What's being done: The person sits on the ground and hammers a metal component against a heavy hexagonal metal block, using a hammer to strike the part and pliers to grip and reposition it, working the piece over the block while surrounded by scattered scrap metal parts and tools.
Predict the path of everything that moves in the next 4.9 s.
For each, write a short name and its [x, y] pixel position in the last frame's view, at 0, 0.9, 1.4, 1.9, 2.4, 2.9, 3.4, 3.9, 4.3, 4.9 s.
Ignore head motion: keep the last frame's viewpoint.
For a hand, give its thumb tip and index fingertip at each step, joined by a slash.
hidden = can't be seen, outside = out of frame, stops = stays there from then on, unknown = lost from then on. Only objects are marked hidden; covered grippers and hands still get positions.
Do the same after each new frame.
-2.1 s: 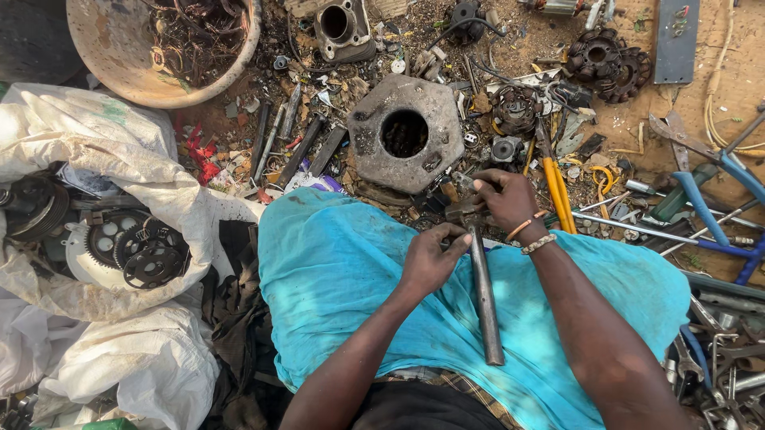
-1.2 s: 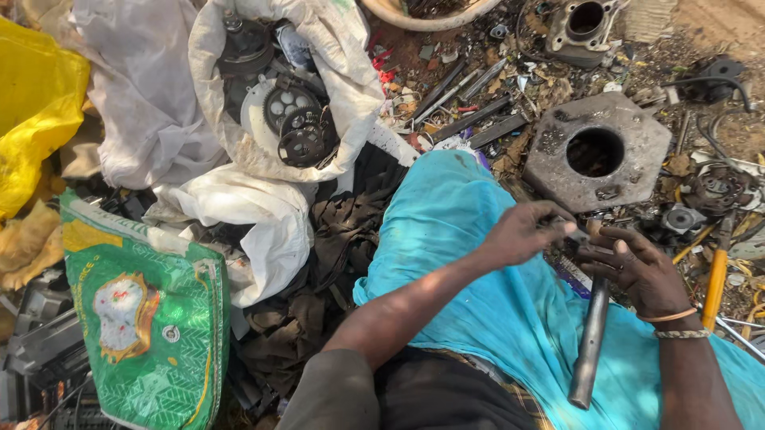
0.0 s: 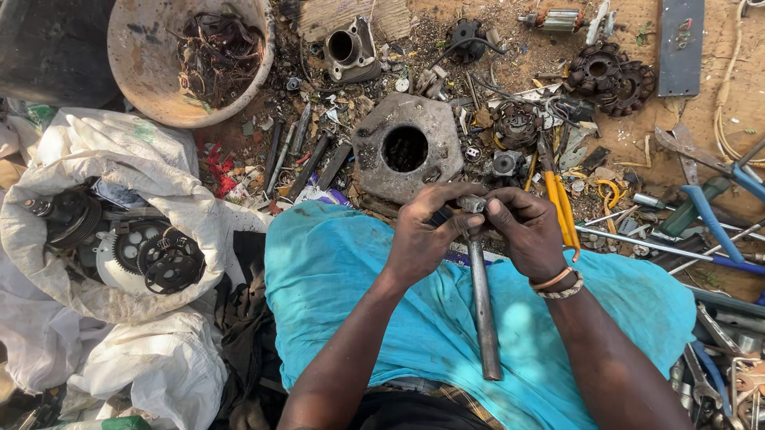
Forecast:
small metal component: [472, 204] [446, 198] [398, 159] [484, 225] [378, 145] [395, 170] [416, 174] [439, 199] hidden hidden
left hand: [481, 220]/[479, 189] [453, 205]/[450, 188] [399, 166]/[393, 148] [495, 230]/[489, 210] [371, 146]/[364, 133] [386, 174]/[388, 156] [409, 178]/[414, 158] [429, 188]/[434, 185] [497, 237]/[469, 238] [477, 271]/[462, 263]
right hand: [495, 204]/[482, 202] [476, 186]/[479, 178] [484, 181]/[488, 175] [486, 180]/[487, 176] [484, 182]/[485, 180] stops

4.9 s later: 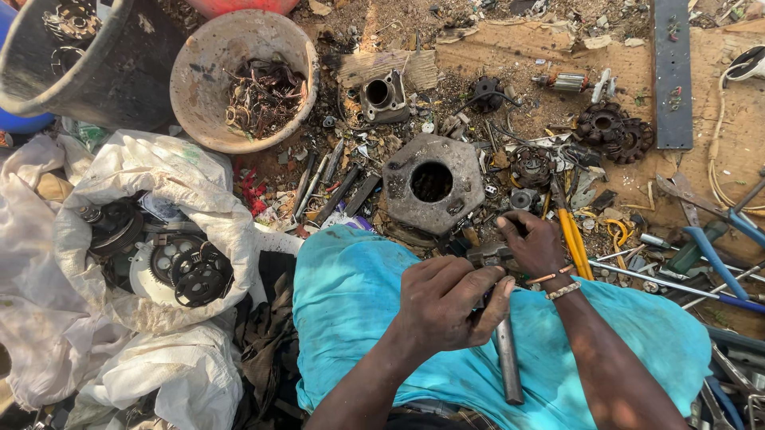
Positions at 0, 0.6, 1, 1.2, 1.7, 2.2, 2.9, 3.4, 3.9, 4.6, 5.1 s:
steel hammer with metal handle: [503, 326] [503, 326] [503, 326] [503, 326] [503, 326] [503, 326] [503, 326] [503, 326] [503, 326] [507, 333] [525, 331]
small metal component: hidden hidden hidden hidden hidden [472, 215] [453, 203] [456, 208] [453, 213] [430, 200] [385, 195]
left hand: [511, 283]/[499, 274] [335, 354]/[315, 399] [439, 204]/[438, 206] [432, 227]/[437, 242] [389, 207]/[396, 199] [466, 226]/[469, 209] [450, 216]/[452, 196] [449, 222]/[450, 197] [457, 226]/[457, 206] [438, 205]/[433, 193] [391, 193]/[386, 180]
right hand: [498, 221]/[502, 218] [499, 224]/[502, 221] [498, 225]/[503, 222] [498, 226]/[503, 224] [507, 220]/[512, 217] [478, 228]/[484, 211] [460, 210]/[464, 205] [468, 210]/[474, 217] [474, 218]/[475, 229] [489, 284]/[497, 277] [506, 303]/[530, 276]

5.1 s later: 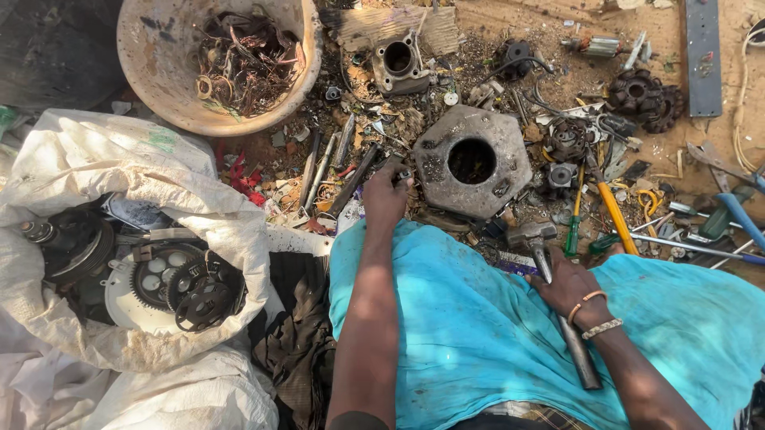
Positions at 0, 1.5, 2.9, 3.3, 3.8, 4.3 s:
steel hammer with metal handle: [559, 305] [468, 184] [467, 188] [508, 246] [484, 259] [484, 259]
small metal component: [403, 176] [425, 157] [427, 153] [426, 152] [409, 151] [402, 152]
left hand: [410, 173]/[403, 159] [417, 163]/[422, 147] [421, 159]/[422, 149] [421, 158]/[419, 145] [415, 153]/[406, 143] [414, 150]/[404, 147]
right hand: [530, 277]/[549, 248] [465, 195]/[485, 148] [456, 192]/[471, 150] [500, 229]/[496, 236] [517, 233]/[607, 144] [505, 273]/[540, 175]

